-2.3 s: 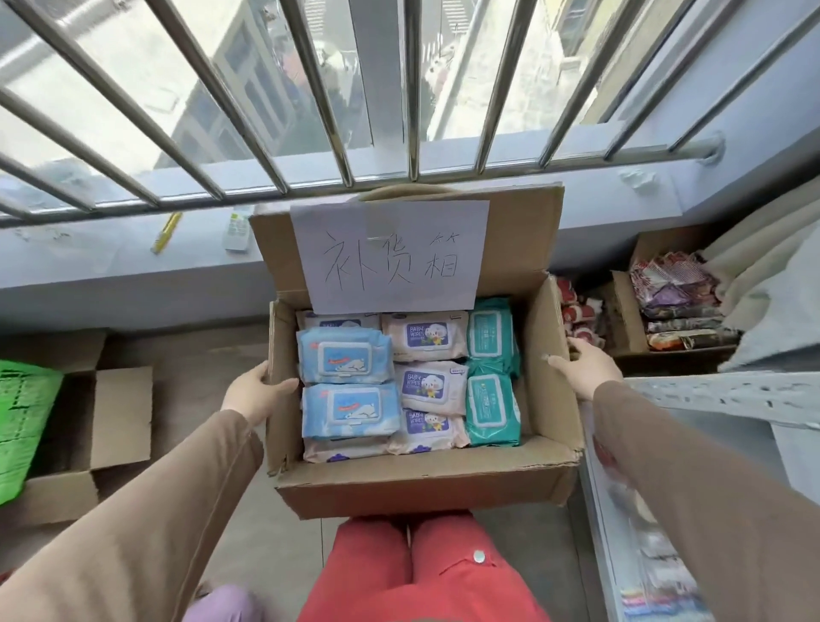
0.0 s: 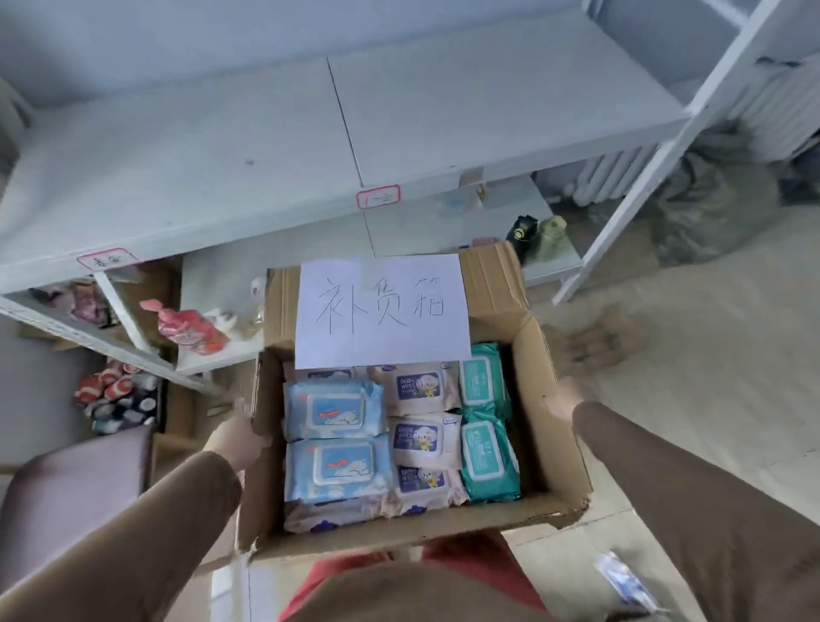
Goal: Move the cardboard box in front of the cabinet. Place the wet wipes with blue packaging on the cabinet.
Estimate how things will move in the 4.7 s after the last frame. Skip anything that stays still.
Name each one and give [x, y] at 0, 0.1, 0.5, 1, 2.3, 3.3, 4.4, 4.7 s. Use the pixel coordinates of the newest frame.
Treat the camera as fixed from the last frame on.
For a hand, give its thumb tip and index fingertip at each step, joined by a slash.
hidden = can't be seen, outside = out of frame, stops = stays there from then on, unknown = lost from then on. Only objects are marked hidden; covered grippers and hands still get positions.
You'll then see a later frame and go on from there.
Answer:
cardboard box with paper sign: hidden [423, 404] [496, 397] [595, 350] [601, 317] stops
blue wet wipes pack: [334, 409] [334, 409] [334, 409] [334, 409] [334, 409] [569, 314] [580, 279] [556, 241]
blue wet wipes pack: [338, 467] [338, 467] [338, 467] [338, 467] [338, 467] [578, 343] [628, 308] [647, 231]

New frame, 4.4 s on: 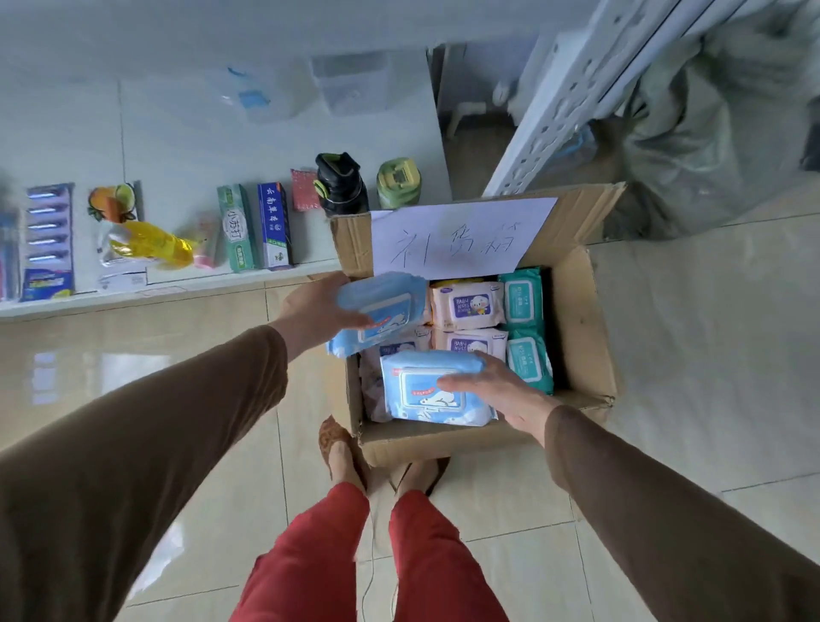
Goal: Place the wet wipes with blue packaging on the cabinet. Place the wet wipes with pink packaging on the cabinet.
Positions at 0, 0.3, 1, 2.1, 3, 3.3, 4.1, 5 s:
blue wet wipes pack: [379, 312] [163, 308] hidden outside outside outside outside outside
blue wet wipes pack: [436, 387] [271, 408] hidden hidden outside outside outside outside
left hand: [377, 320]/[358, 294] [136, 328]/[101, 288] unknown
right hand: [440, 386]/[443, 371] [339, 358]/[361, 308] unknown

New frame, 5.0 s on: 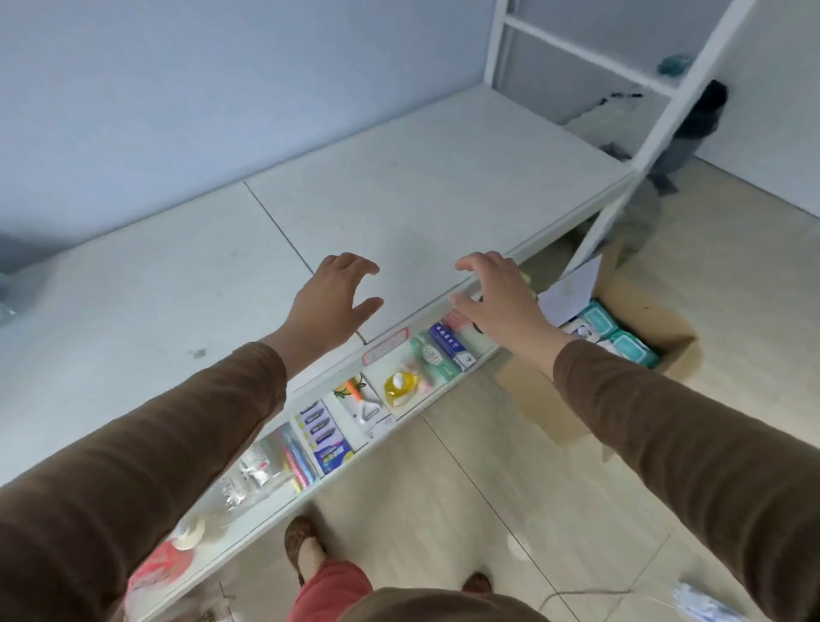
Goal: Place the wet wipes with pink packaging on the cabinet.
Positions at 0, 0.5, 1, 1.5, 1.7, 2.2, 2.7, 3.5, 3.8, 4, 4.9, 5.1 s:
pink baby wipes pack: hidden [543, 355] [543, 355] [543, 355] [543, 355] [543, 355] [551, 357] [584, 334] [496, 346] [399, 345] [65, 243] [44, 234]
pink baby wipes pack: [578, 336] [578, 336] [578, 336] [578, 336] [578, 336] [578, 336] [581, 339] [618, 284] [535, 274] [472, 263] [183, 207] [157, 199]
left hand: [378, 298]/[376, 270] [574, 317]/[568, 295] [606, 325]/[592, 312] [579, 355]/[570, 355] [561, 354]/[551, 353] [549, 364]/[524, 357] [556, 363]/[537, 358] [583, 346]/[566, 331] [488, 362]/[475, 348] [381, 362]/[378, 349] [39, 247]/[41, 235] [17, 237]/[22, 228]
right hand: [457, 294]/[458, 268] [628, 315]/[632, 300] [665, 318]/[663, 307] [624, 329]/[619, 320] [607, 335]/[606, 329] [578, 339]/[584, 325] [584, 335]/[585, 334] [630, 281]/[620, 275] [555, 267]/[528, 265] [490, 256]/[461, 251] [193, 197]/[196, 199] [166, 192]/[170, 191]

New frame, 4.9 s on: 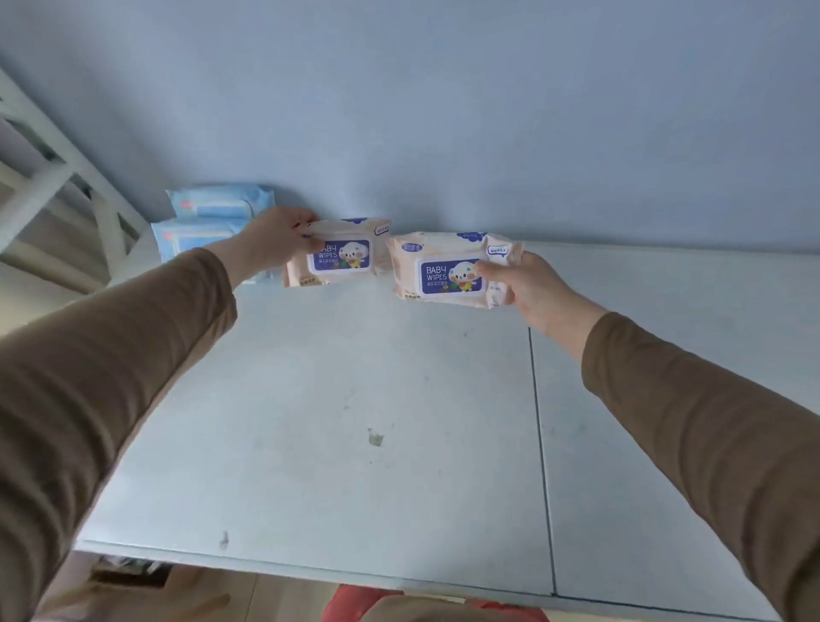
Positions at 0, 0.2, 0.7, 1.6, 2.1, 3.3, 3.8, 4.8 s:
pink baby wipes pack: [338, 251] [332, 229] [341, 220] [338, 207] stops
pink baby wipes pack: [454, 269] [435, 241] [438, 227] [436, 219] stops
left hand: [319, 245]/[326, 233] [310, 219]/[318, 211] [315, 201]/[311, 202] [388, 269]/[395, 246] [743, 536]/[756, 497] outside outside outside
right hand: [471, 269]/[470, 260] [447, 240]/[450, 232] [455, 226]/[456, 218] [497, 294]/[516, 268] outside outside outside outside

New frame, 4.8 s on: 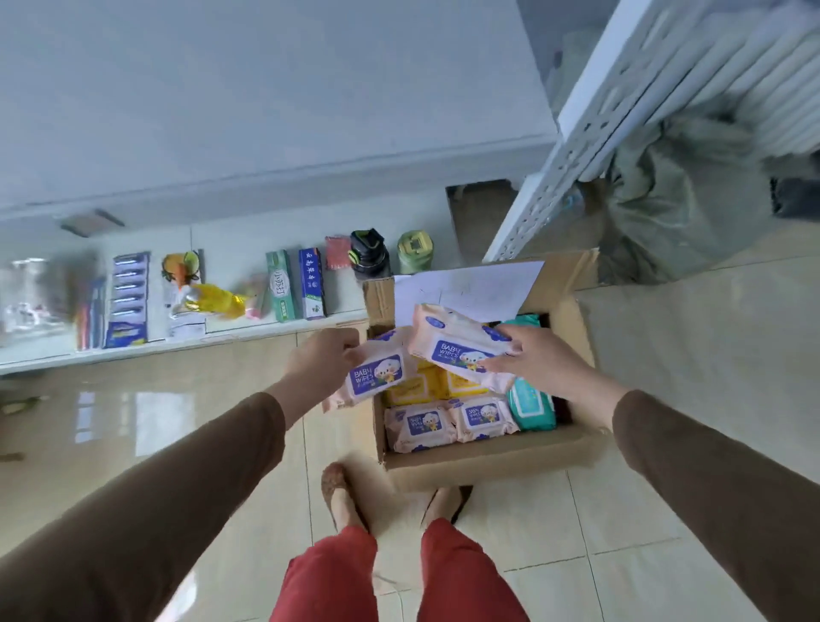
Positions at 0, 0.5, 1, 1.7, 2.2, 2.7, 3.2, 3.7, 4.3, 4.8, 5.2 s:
pink baby wipes pack: [373, 372] outside outside outside outside outside outside stops
pink baby wipes pack: [463, 349] outside outside outside outside stops
left hand: [357, 348]/[351, 361] outside outside outside outside outside outside outside [297, 364]/[321, 342] [401, 411]/[413, 387] [415, 425]/[417, 401]
right hand: [479, 362]/[478, 340] outside outside outside outside outside outside outside [386, 439]/[415, 409] [488, 432]/[500, 409] [495, 413]/[506, 408]

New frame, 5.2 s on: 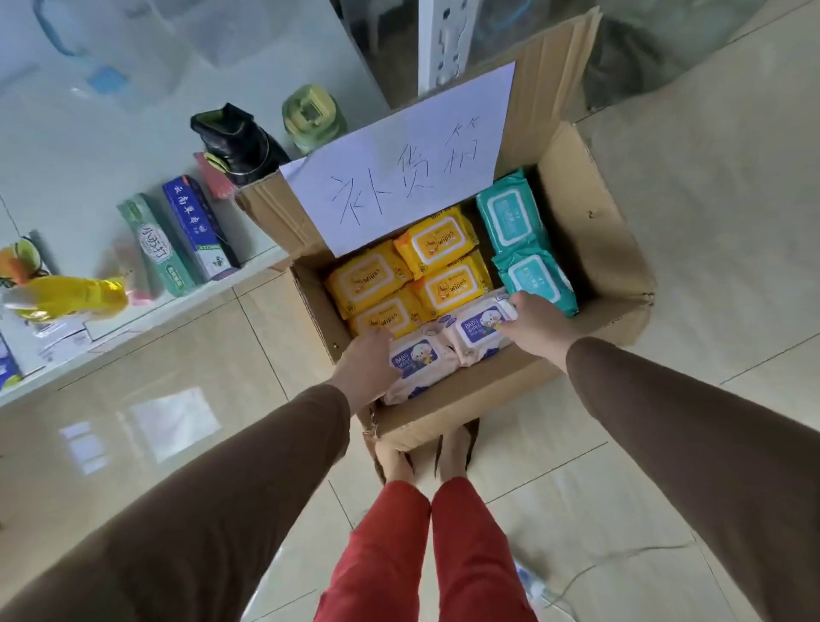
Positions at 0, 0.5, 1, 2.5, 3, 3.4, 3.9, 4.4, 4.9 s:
pink baby wipes pack: [418, 363] [419, 361] [425, 361] [303, 364] hidden hidden hidden hidden hidden
pink baby wipes pack: [480, 326] [474, 325] [460, 323] [402, 258] hidden hidden hidden hidden hidden
left hand: [399, 370]/[393, 339] [415, 380]/[391, 344] [422, 372]/[395, 356] [302, 382]/[307, 352] unknown
right hand: [499, 322]/[511, 309] [472, 339]/[506, 306] [459, 318]/[479, 332] [419, 252]/[428, 252] unknown

